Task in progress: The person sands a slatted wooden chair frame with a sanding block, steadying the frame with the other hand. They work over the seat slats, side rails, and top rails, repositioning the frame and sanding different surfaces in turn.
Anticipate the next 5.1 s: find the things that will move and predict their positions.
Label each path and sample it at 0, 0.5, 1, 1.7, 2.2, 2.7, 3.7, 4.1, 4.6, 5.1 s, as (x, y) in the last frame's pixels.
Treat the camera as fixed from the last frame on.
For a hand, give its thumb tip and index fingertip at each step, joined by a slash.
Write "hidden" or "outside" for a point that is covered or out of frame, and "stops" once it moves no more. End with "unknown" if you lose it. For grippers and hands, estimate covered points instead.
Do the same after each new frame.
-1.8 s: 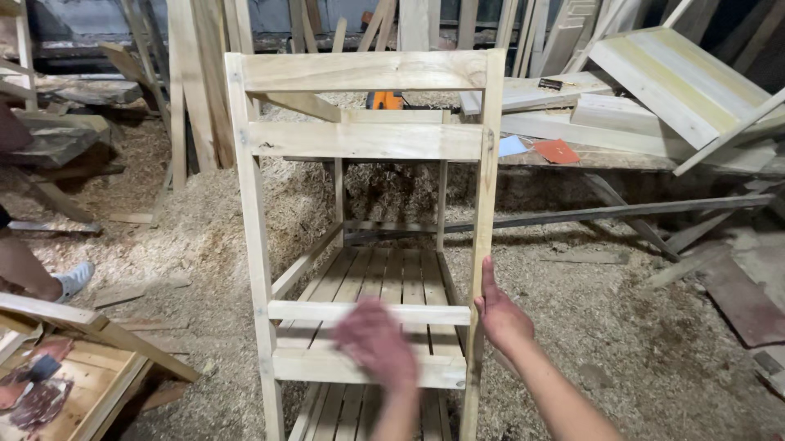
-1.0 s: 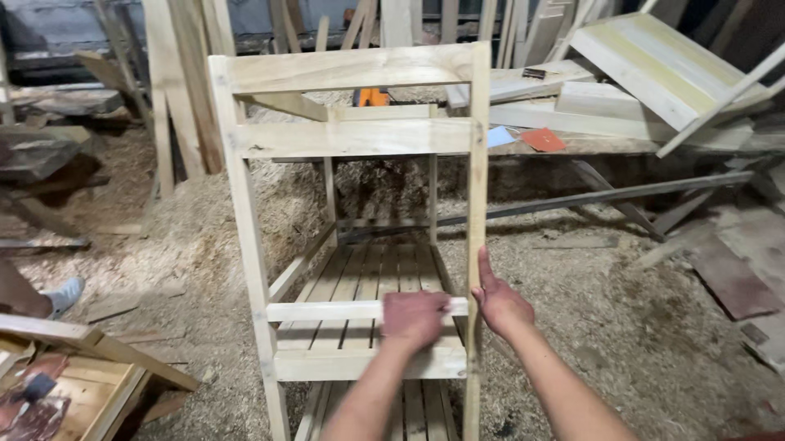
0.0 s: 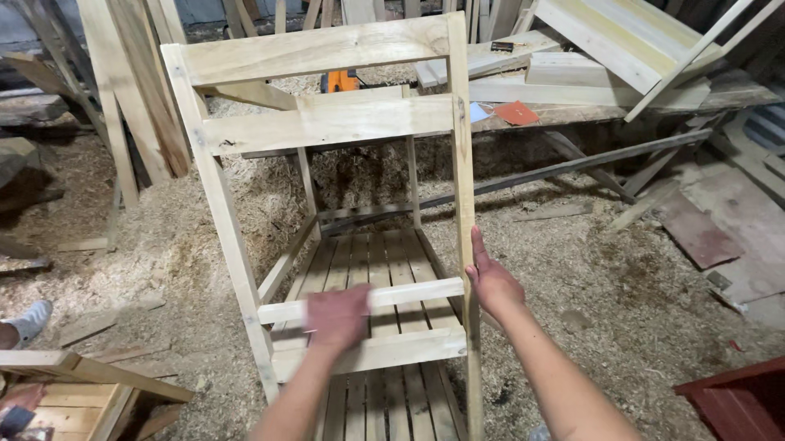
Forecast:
maroon sandpaper sheet: (335, 314) (359, 312) (263, 346) (256, 339) (257, 348) (246, 379) (257, 330) (273, 369) (278, 369) (279, 383)
left hand: (363, 301)/(371, 284) (388, 319)/(400, 288) (278, 364)/(297, 324) (283, 342)/(275, 318) (284, 348)/(280, 320) (254, 368)/(255, 360) (278, 313)/(257, 293) (292, 352)/(271, 334) (297, 350)/(277, 329) (292, 359)/(271, 343)
right hand: (469, 265)/(479, 227) (471, 276)/(477, 267) (388, 348)/(382, 319) (339, 342)/(332, 309) (345, 345)/(337, 311) (349, 343)/(339, 308) (319, 329)/(308, 281) (321, 328)/(310, 281) (324, 338)/(314, 282) (330, 349)/(316, 283)

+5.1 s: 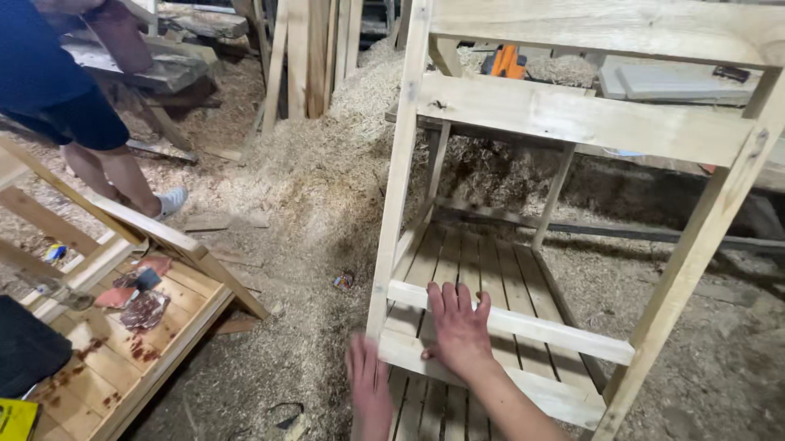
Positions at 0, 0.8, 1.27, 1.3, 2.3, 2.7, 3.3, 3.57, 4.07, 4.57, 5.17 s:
maroon sandpaper sheet: (363, 367) (354, 371) (351, 350) (350, 343) (362, 304) (366, 285) (403, 199) (398, 259) (366, 293) (361, 294) (363, 274)
left hand: (383, 350)/(368, 324) (366, 335)/(363, 323) (364, 312)/(377, 312) (368, 309)/(382, 304) (372, 282)/(373, 259) (375, 256)/(372, 230) (382, 170)/(384, 167) (376, 224)/(378, 207) (392, 279)/(376, 247) (387, 284)/(384, 249) (385, 268)/(378, 227)
right hand: (425, 358)/(436, 284) (420, 366)/(435, 290) (421, 368)/(434, 294) (421, 368)/(434, 294) (420, 371)/(432, 298) (421, 373)/(433, 299) (420, 375)/(433, 303) (418, 377)/(428, 306) (420, 359)/(425, 294) (423, 364)/(426, 298) (424, 390)/(426, 307)

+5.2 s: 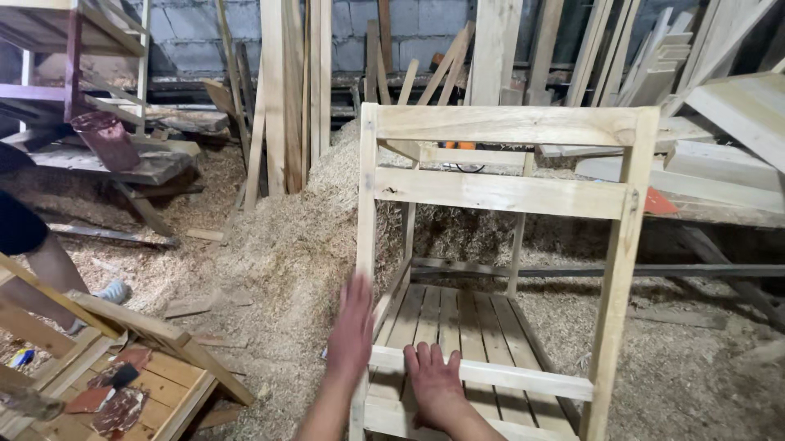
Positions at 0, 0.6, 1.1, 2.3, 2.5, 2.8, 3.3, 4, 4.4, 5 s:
maroon sandpaper sheet: (352, 318) (351, 297) (359, 260) (502, 414) (428, 398) hidden hidden hidden hidden hidden
left hand: (371, 310)/(363, 276) (362, 301)/(382, 272) (382, 297)/(362, 293) (546, 387)/(529, 394) (474, 375)/(463, 384) (508, 374)/(494, 377) (490, 366)/(476, 365) (479, 360)/(469, 359) (493, 355)/(479, 360) (478, 354)/(464, 359)
right hand: (417, 427)/(411, 346) (410, 407)/(410, 346) (438, 364)/(462, 363) (548, 403)/(538, 348) (555, 403)/(526, 357) (550, 398)/(520, 359) (536, 383)/(514, 346) (537, 374)/(518, 339) (536, 370)/(517, 334) (539, 369)/(518, 334)

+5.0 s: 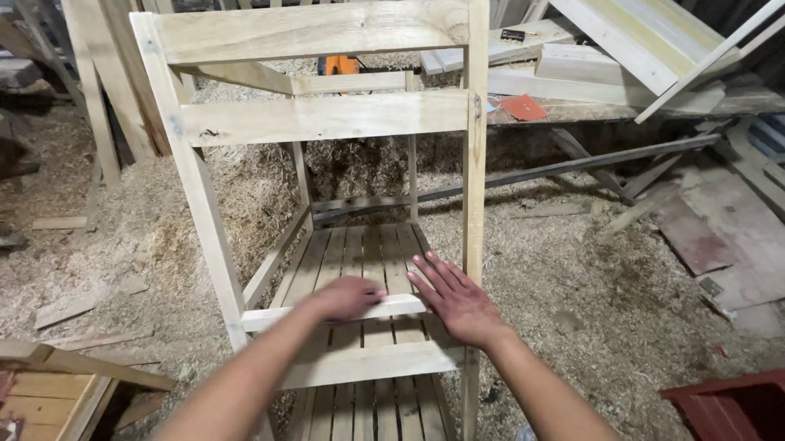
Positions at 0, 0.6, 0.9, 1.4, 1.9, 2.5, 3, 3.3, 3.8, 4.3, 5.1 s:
maroon sandpaper sheet: hidden hidden (364, 333) (364, 328) (335, 329) (305, 329) hidden hidden hidden (316, 329) (290, 297)
left hand: (378, 297)/(366, 303) (377, 297)/(367, 302) (390, 295)/(388, 302) (398, 288)/(403, 293) (369, 301)/(376, 302) (340, 304)/(341, 304) (330, 298)/(333, 295) (407, 288)/(407, 288) (345, 289)/(353, 291) (349, 288)/(355, 295) (323, 294)/(324, 297)

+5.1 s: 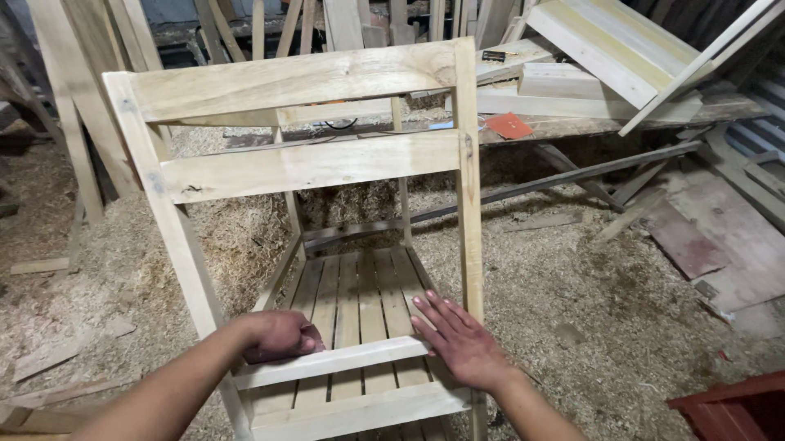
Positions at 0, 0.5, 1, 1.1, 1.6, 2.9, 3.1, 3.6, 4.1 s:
maroon sandpaper sheet: (288, 352) (284, 384) (348, 385) (362, 385) (450, 386) (475, 385) (467, 377) (476, 389) (463, 369)
left hand: (324, 345)/(324, 346) (324, 354)/(320, 352) (427, 331)/(427, 331) (401, 343)/(400, 342) (449, 368)/(438, 330) (492, 348)/(473, 334) (491, 350)/(474, 342) (489, 353)/(466, 331) (495, 352)/(476, 348)
right hand: (428, 346)/(412, 312) (425, 346)/(410, 310) (436, 336)/(425, 290) (453, 324)/(456, 272) (469, 312)/(464, 322) (464, 319)/(465, 327) stops

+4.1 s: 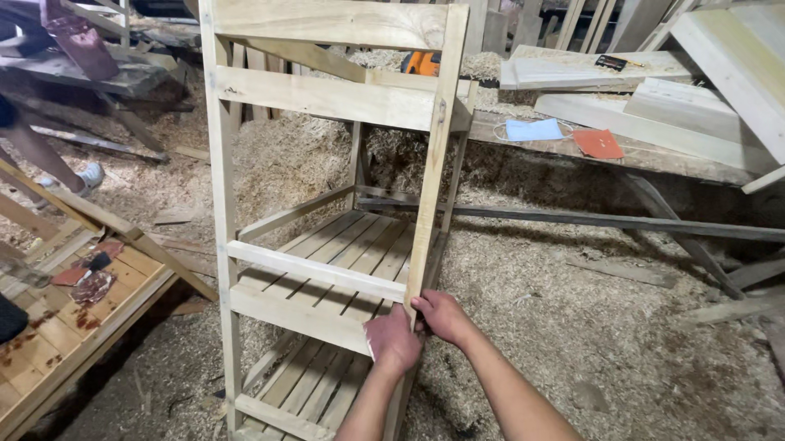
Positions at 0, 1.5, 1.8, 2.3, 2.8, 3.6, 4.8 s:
maroon sandpaper sheet: (383, 334) (417, 325) (408, 274) (427, 305) (411, 267) (399, 259) (419, 206)
left hand: (417, 334)/(407, 325) (374, 265)/(360, 277) (371, 264)/(356, 285) (371, 268)/(356, 285) (369, 270)/(357, 286) (367, 269)/(380, 252) (369, 268)/(365, 279)
right hand: (413, 299)/(417, 311) (415, 312)/(426, 292) (428, 290)/(417, 278) (433, 310)/(422, 308) (427, 282)/(424, 274) (422, 249)/(437, 233) (439, 203)/(431, 203)

